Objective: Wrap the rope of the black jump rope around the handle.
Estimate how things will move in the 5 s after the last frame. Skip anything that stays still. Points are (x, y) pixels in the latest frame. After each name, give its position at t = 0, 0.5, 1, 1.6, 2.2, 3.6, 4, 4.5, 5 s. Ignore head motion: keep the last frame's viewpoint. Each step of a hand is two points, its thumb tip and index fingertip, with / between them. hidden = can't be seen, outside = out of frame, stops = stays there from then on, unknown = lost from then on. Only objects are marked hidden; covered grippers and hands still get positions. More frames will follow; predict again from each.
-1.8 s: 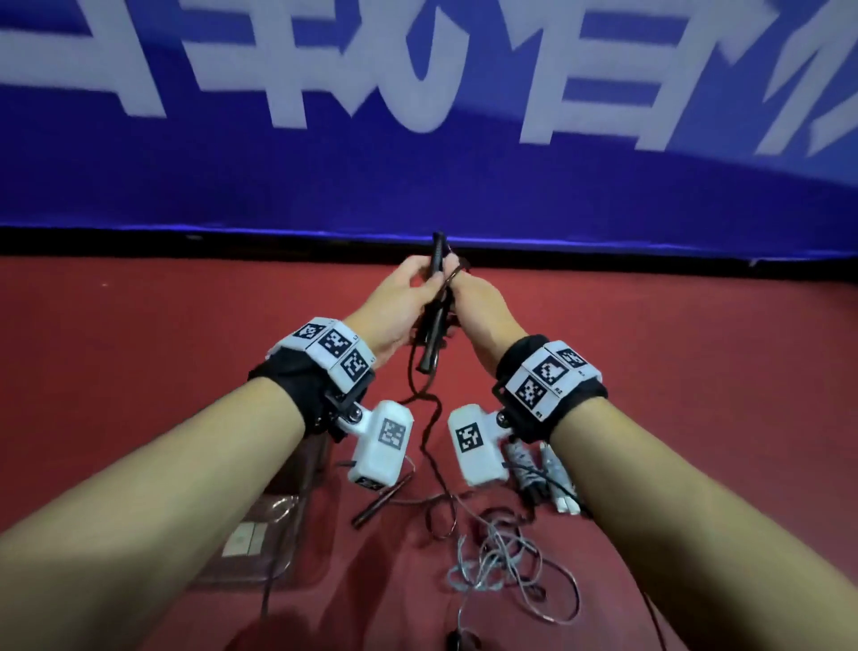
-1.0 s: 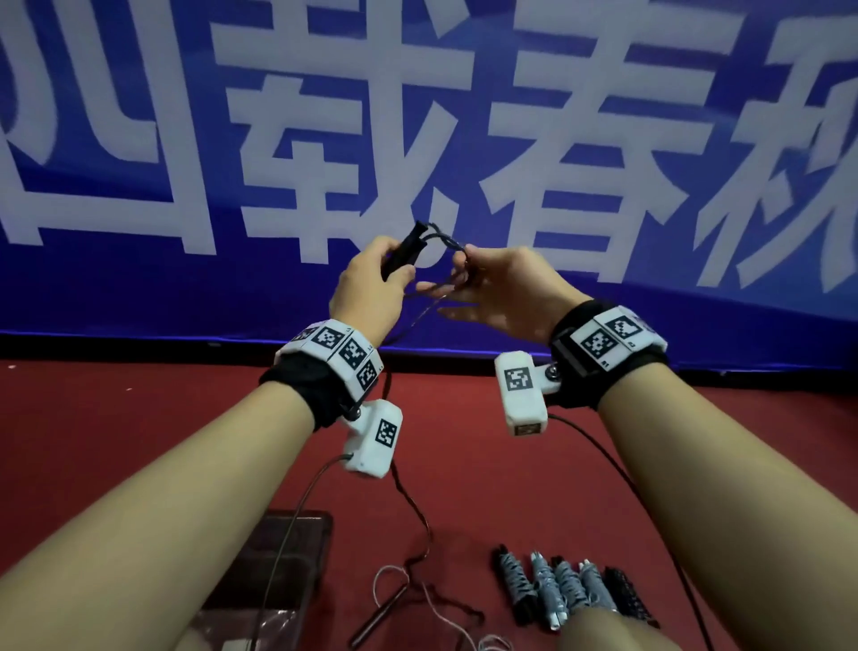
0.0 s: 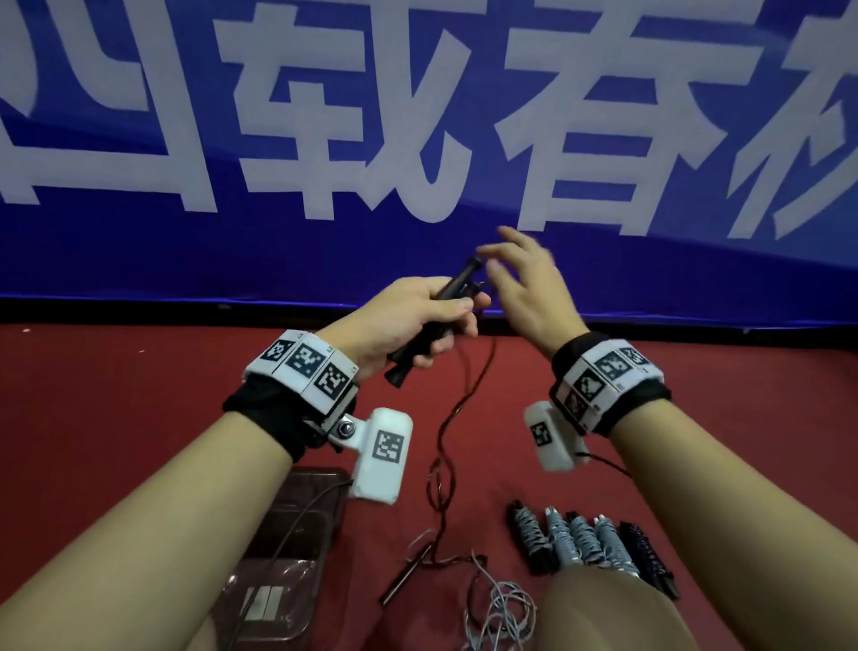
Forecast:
black jump rope: (436, 322) (408, 343) (451, 376) (456, 330) (439, 342) (393, 333) (441, 406) (421, 355) (404, 335)
left hand: (467, 303)/(480, 306) (438, 325)/(438, 319) (476, 343)/(479, 358) (469, 298)/(459, 302) (460, 325)/(462, 307) (411, 324)/(409, 323) (442, 426)/(435, 406) (440, 363)/(439, 351) (424, 351)/(413, 315)
right hand: (484, 268)/(475, 264) (475, 299)/(452, 303) (495, 314)/(491, 332) (492, 262)/(482, 264) (456, 324)/(459, 332) (448, 345)/(436, 362) (446, 400)/(438, 397) (462, 342)/(444, 347) (433, 377)/(425, 400)

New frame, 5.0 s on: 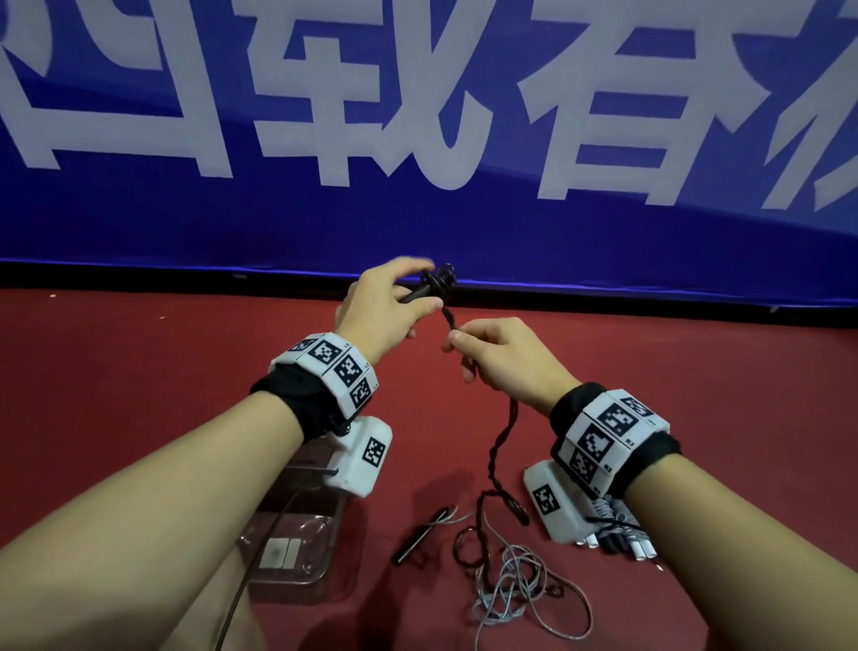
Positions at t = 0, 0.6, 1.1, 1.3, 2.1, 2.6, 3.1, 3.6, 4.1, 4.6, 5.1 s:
black jump rope: (424, 289) (452, 357) (485, 372) (480, 329) (444, 340) (433, 305) (453, 338) (470, 382) (471, 312) (416, 295) (446, 313)
left hand: (444, 305)/(433, 269) (467, 370)/(461, 349) (487, 397)/(491, 300) (479, 351)/(472, 294) (454, 330)/(448, 317) (431, 310)/(427, 297) (444, 341)/(442, 317) (455, 392)/(465, 379) (456, 327)/(477, 288) (407, 309)/(418, 280) (441, 322)/(453, 294)
right hand: (453, 331)/(444, 354) (465, 365)/(457, 353) (479, 347)/(482, 351) (484, 302)/(469, 325) (466, 303)/(468, 338) (470, 307)/(455, 339) (455, 366)/(462, 354) (468, 362)/(483, 348) (465, 336)/(452, 373) (492, 288)/(480, 305) (502, 338)/(522, 363)

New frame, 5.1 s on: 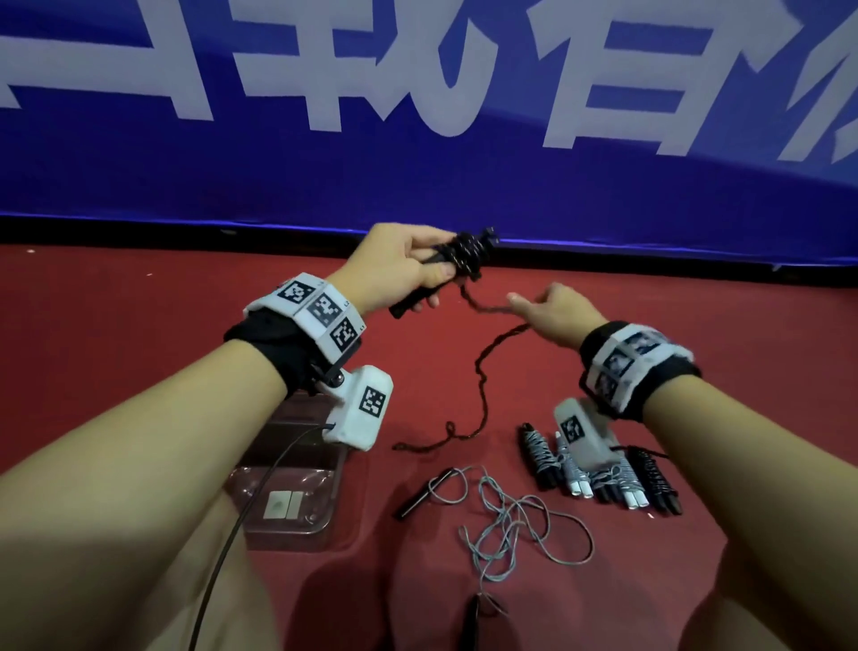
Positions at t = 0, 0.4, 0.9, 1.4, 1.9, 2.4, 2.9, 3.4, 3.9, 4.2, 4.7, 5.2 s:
black jump rope: (450, 263) (450, 260) (451, 234) (439, 248) (479, 308) (500, 313) (484, 245) (476, 165) (481, 132) (479, 119) (426, 172) (463, 163)
left hand: (446, 272)/(458, 242) (445, 266)/(460, 243) (451, 252)/(440, 239) (435, 252)/(431, 221) (466, 317)/(467, 276) (483, 317)/(477, 275) (516, 269)/(493, 248) (472, 186)/(487, 146) (470, 145)/(462, 130) (455, 119)/(456, 108) (410, 145)/(447, 155) (474, 190)/(467, 145)
right hand: (509, 290)/(528, 318) (491, 230)/(447, 276) (474, 231)/(461, 271) (453, 287)/(454, 279) (482, 281)/(480, 279) (493, 275)/(462, 312) (480, 242)/(488, 237) (492, 204)/(496, 174) (508, 155)/(496, 152) (505, 148)/(499, 133) (447, 178)/(441, 134) (477, 159)/(486, 168)

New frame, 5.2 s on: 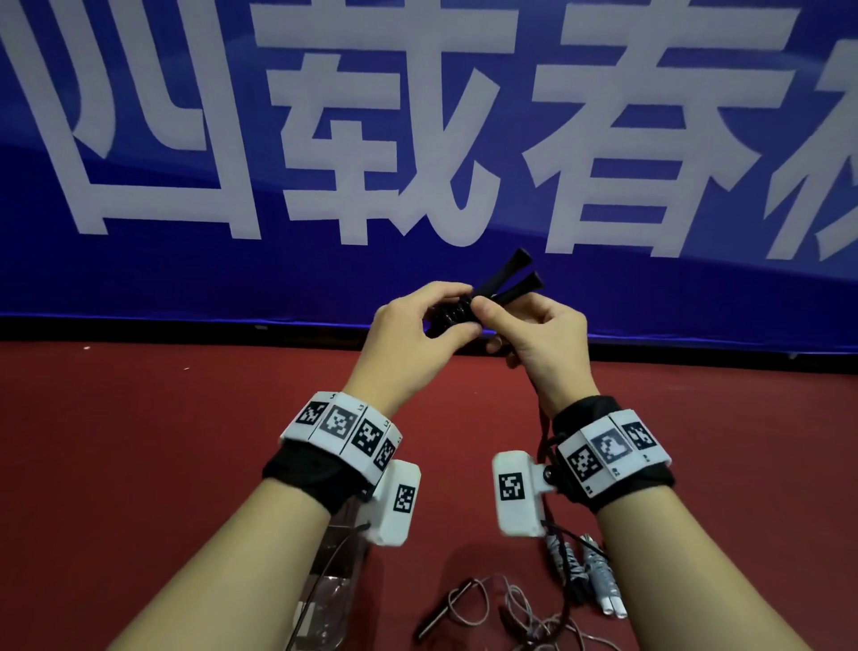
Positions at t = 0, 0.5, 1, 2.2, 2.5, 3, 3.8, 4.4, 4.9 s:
black jump rope: (469, 303) (448, 267) (454, 277) (463, 287) (468, 288) (463, 282) (465, 308) (458, 324) (475, 313)
left hand: (479, 324)/(472, 289) (436, 281)/(442, 255) (428, 274)/(452, 265) (445, 280)/(470, 283) (449, 283)/(472, 278) (436, 281)/(456, 274) (447, 295)/(481, 308) (453, 314)/(474, 327) (503, 303)/(497, 306)
right hand: (481, 301)/(488, 306) (478, 297)/(474, 305) (486, 294)/(469, 305) (489, 309)/(488, 289) (507, 294)/(496, 298) (506, 291)/(502, 274) (492, 315)/(486, 286) (485, 318)/(465, 305) (499, 304)/(488, 320)

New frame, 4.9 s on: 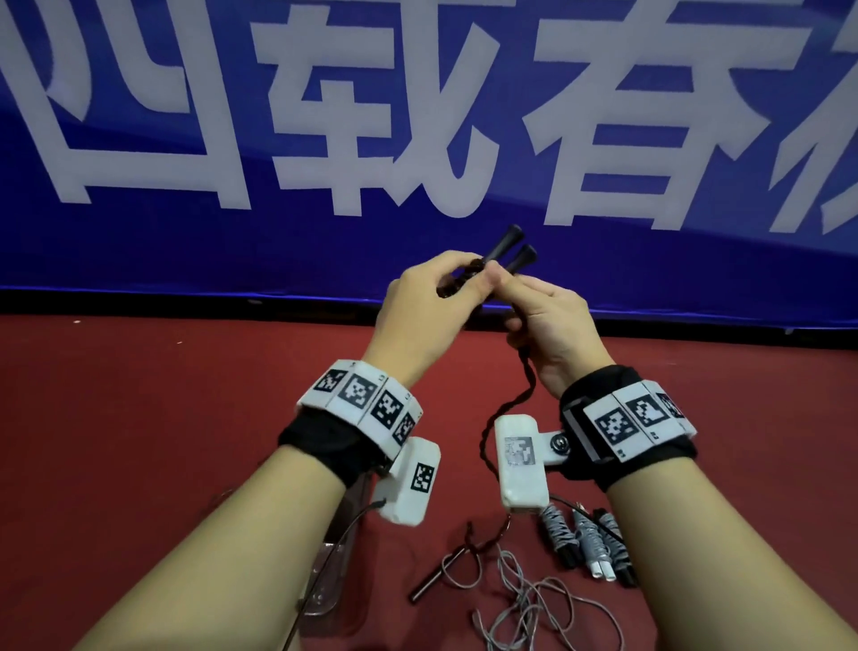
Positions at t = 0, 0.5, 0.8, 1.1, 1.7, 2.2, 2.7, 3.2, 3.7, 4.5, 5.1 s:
black jump rope: (469, 275) (434, 279) (443, 287) (445, 299) (462, 287) (450, 291) (479, 297) (458, 298) (465, 297) (462, 307) (453, 307)
left hand: (498, 263)/(492, 268) (427, 255)/(444, 273) (438, 262)/(465, 285) (448, 277)/(471, 288) (483, 295)/(474, 285) (448, 265)/(471, 281) (491, 266)/(483, 283) (459, 284)/(481, 296) (468, 256)/(490, 288) (476, 270)/(490, 311) (466, 272)/(475, 293)
right hand: (494, 266)/(483, 284) (459, 288)/(461, 272) (475, 278)/(471, 256) (475, 285)/(443, 270) (476, 288)/(476, 299) (480, 279)/(479, 251) (495, 274)/(492, 285) (487, 288)/(480, 283) (501, 285)/(490, 283) (496, 293)/(476, 288) (491, 290)/(482, 288)

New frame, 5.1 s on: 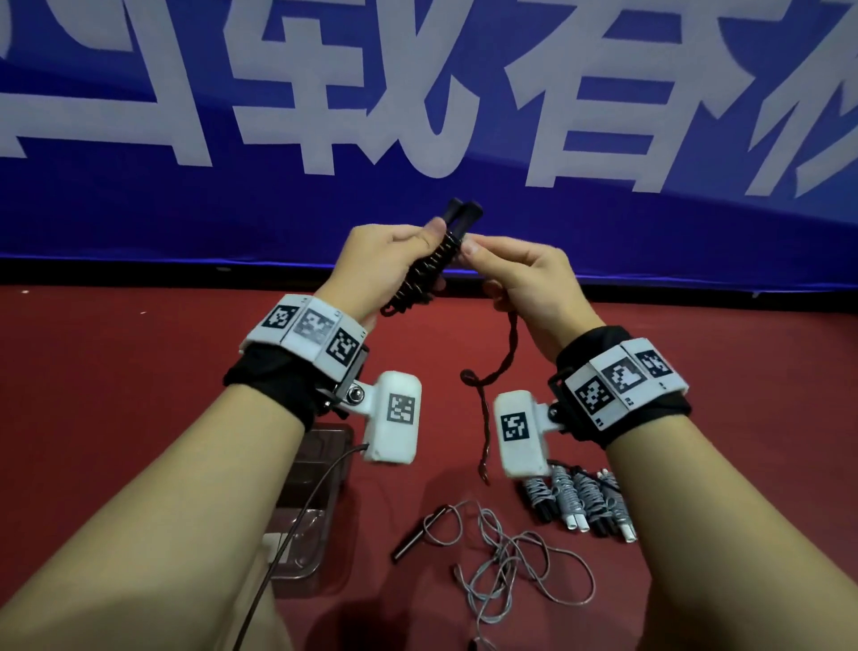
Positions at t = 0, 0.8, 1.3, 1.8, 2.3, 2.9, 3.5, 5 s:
black jump rope: (432, 262) (459, 273) (430, 269) (437, 275) (440, 242) (431, 270) (459, 270) (461, 275)
left hand: (445, 223)/(455, 246) (483, 246)/(468, 254) (436, 225)/(462, 252) (448, 223)/(451, 237) (457, 241)/(451, 235) (445, 240)/(463, 254) (477, 226)/(467, 245) (508, 278)/(486, 246)
right hand: (472, 242)/(462, 241) (477, 226)/(477, 258) (471, 247)/(456, 239) (480, 243)/(462, 235) (471, 243)/(454, 254) (473, 243)/(466, 247) (509, 212)/(484, 244) (481, 233)/(469, 250)

